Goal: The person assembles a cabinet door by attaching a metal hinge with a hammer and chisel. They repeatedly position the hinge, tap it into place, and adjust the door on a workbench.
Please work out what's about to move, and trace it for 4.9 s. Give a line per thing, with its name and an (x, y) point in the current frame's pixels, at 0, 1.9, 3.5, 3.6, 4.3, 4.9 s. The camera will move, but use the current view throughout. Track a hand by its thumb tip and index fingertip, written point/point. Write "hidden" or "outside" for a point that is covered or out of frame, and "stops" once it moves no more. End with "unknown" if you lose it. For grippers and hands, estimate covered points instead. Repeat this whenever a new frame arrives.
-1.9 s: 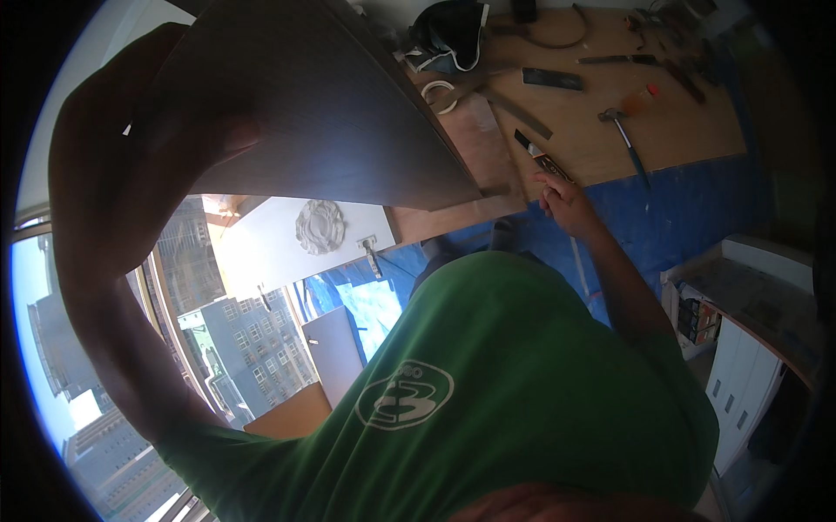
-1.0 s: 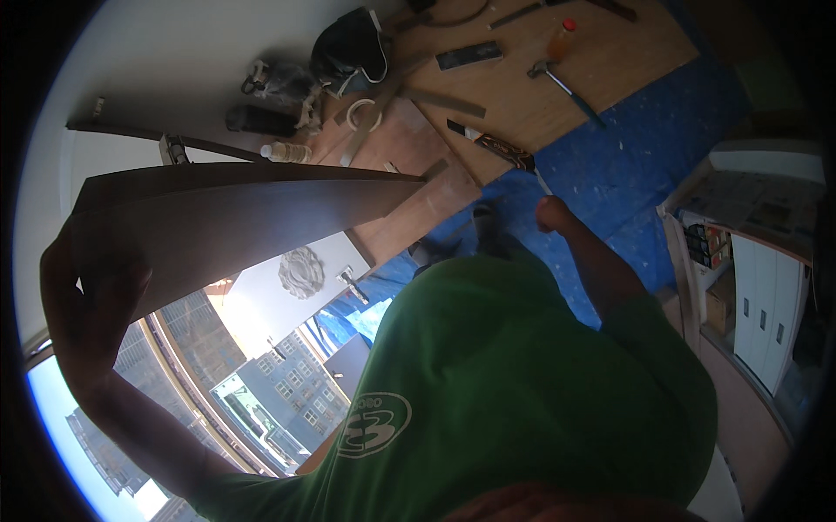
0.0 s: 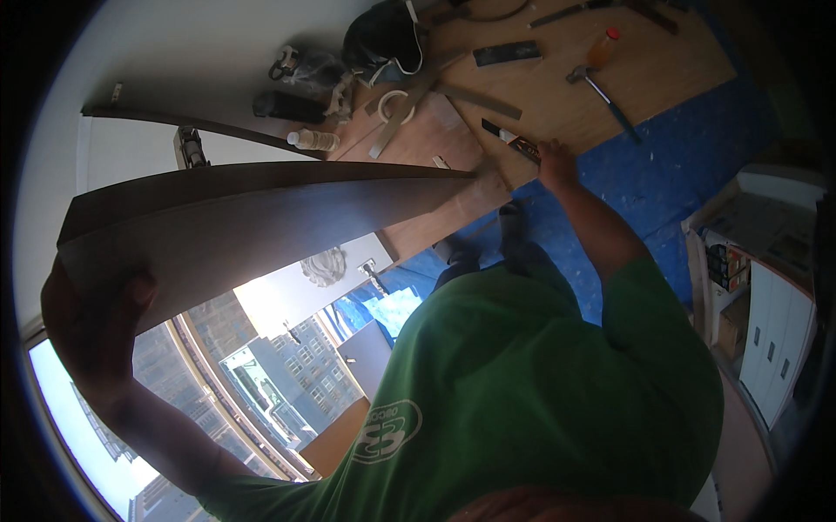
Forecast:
brown and white cabinet door with hinges: (261, 224) (281, 183) (272, 175) (269, 177) (255, 198) (252, 204)
knife with patterned handle: (519, 144) (483, 187) (491, 199) (493, 200) (485, 189) (483, 185)
small offcut of edge banding: (481, 168) (461, 144) (437, 121) (439, 121) (445, 127) (450, 134)
left hand: (142, 279)/(98, 225) (152, 220)/(100, 141) (149, 223)/(112, 167) (151, 229)/(116, 174) (126, 259)/(103, 218) (123, 272)/(107, 233)
right hand: (541, 164)/(544, 149) (486, 201)/(493, 197) (491, 201)/(500, 203) (493, 203)/(502, 205) (485, 195)/(494, 200) (482, 188)/(491, 195)

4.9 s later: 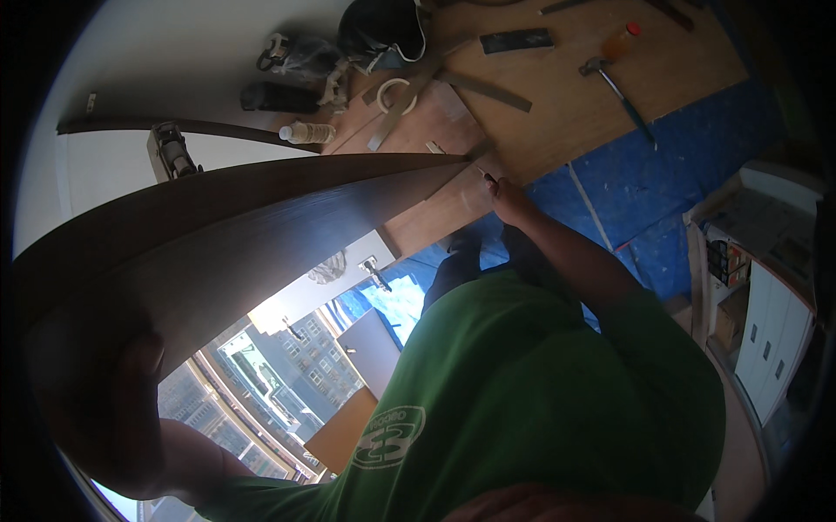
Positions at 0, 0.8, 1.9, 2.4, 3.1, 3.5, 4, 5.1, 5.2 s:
brown and white cabinet door with hinges: (248, 238) (237, 248) (265, 240) (270, 239) (297, 283) (336, 311) (347, 327) (329, 329) (332, 330)
knife with patterned handle: (490, 180) (488, 180) (532, 137) (551, 154) stops
small offcut of edge banding: (478, 150) (472, 155) (520, 188) (481, 158) hidden hidden hidden hidden hidden
left hand: (114, 336)/(88, 297) (130, 339)/(77, 298) (149, 324)/(94, 221) (144, 328)/(68, 231) (145, 324)/(85, 212) (160, 333)/(76, 218) (169, 338)/(72, 239) (171, 320)/(100, 199) (167, 316)/(101, 210)
right hand: (489, 184)/(497, 189) (489, 184)/(499, 192) (529, 145)/(540, 134) (495, 161)/(491, 149) (573, 240)/(573, 241) (593, 238)/(600, 237) (585, 211)/(590, 206) (606, 279)/(605, 276) (607, 269)/(607, 266)

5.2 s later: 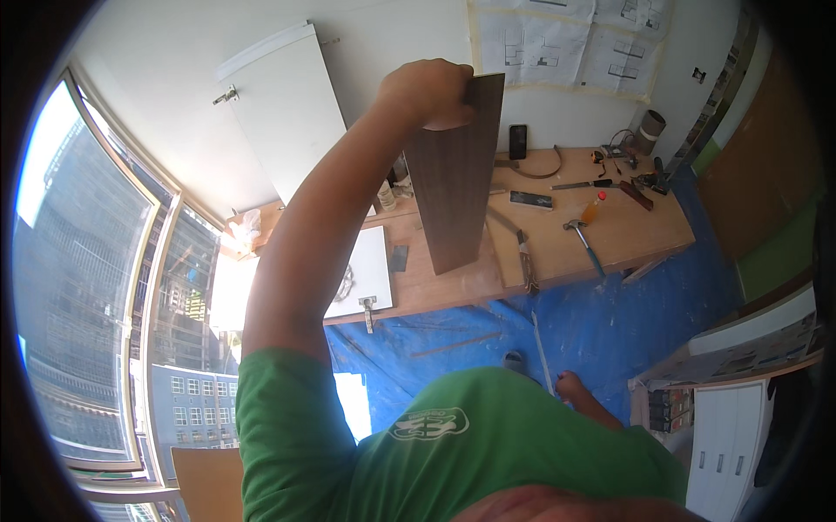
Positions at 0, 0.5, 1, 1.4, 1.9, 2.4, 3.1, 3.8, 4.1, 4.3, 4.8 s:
brown and white cabinet door with hinges: (453, 180) (476, 176) (493, 203) (457, 203) (455, 201) (416, 149) (431, 154) (501, 200) (495, 207) (485, 221) (479, 234)
left hand: (457, 108)/(456, 83) (439, 120)/(450, 82) (451, 125)/(464, 81) (436, 129)/(455, 57) (551, 341)/(538, 331) (776, 334)/(784, 263) (801, 365)/(807, 298) (466, 111)/(461, 111) (462, 112)/(454, 105) (456, 125)/(450, 111) (452, 144)/(443, 119)
right hand: (555, 383)/(554, 382) (577, 341)/(579, 348) (506, 187)/(509, 162) (456, 173)/(456, 153) (460, 173)/(458, 155) (462, 186)/(459, 172) (481, 176)/(480, 160) (484, 180)/(488, 165) (558, 290)/(558, 288) (595, 396)/(595, 397) (581, 437)/(577, 439)

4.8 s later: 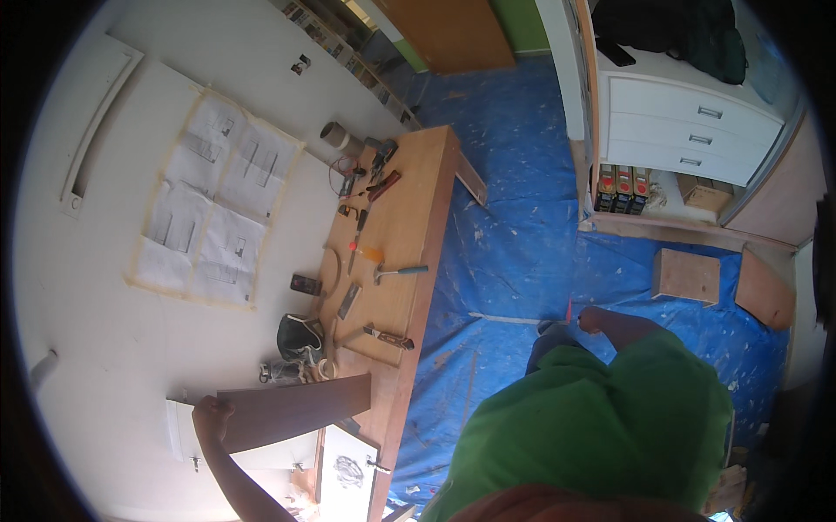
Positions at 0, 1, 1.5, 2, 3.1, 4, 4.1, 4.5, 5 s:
brown and white cabinet door with hinges: (294, 410) (311, 408) (312, 406) (313, 407) hidden hidden (307, 413) (307, 412) (306, 389)
left hand: (231, 411)/(219, 407) (242, 426)/(231, 423) stops
right hand: (588, 330)/(589, 333) (614, 282)/(614, 284) (607, 285)/(607, 284) (605, 286)/(606, 287) (594, 293)/(594, 293) (604, 288)/(604, 289) (604, 289)/(605, 289) (628, 279)/(628, 281) (617, 259)/(623, 262)

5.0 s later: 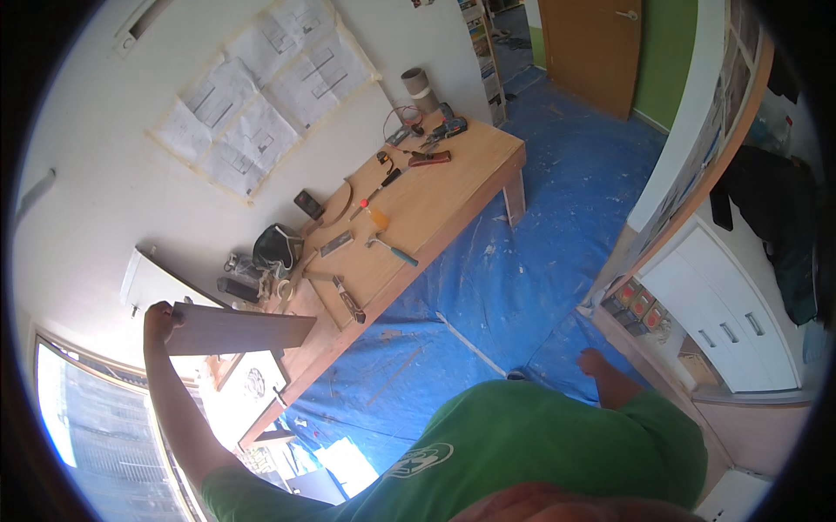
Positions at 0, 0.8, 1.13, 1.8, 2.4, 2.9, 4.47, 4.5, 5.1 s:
brown and white cabinet door with hinges: (238, 331) (203, 333) (199, 336) (182, 316) (196, 313) (195, 307) (191, 329) (191, 329) (171, 341)
left hand: (181, 324)/(170, 319) (177, 296)/(168, 288) (168, 294)/(160, 285) (159, 300)/(155, 295) (157, 311)/(153, 308) (168, 313)/(153, 313) (183, 347)/(166, 351) (183, 347)/(166, 351) (189, 350)/(165, 339)
right hand: (574, 365)/(578, 371) (506, 332)/(510, 336) (473, 344)/(477, 346) (412, 323)/(418, 323) (431, 316)/(436, 311) (356, 320)/(354, 309) (316, 338)/(307, 328) (316, 339)/(309, 327) (200, 336)/(176, 332)

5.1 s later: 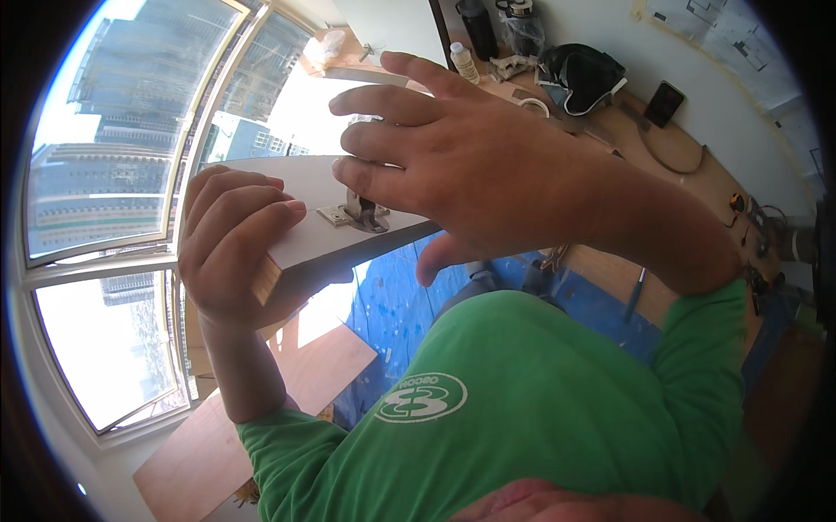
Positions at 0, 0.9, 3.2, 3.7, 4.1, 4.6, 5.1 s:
brown and white cabinet door with hinges: (320, 202) (412, 176) hidden hidden hidden (454, 121) (422, 132)
knife with patterned handle: (556, 256) (556, 256) (532, 221) (532, 217) (535, 220) (545, 231) (526, 195)
left hand: (359, 278)/(298, 203) (313, 252)/(281, 139) unknown
right hand: (416, 243)/(358, 168) (566, 110)/(559, 111) (531, 233)/(529, 222) (529, 230)/(524, 221) (534, 234)/(531, 226) (545, 245)/(543, 236) (525, 209)/(521, 206)

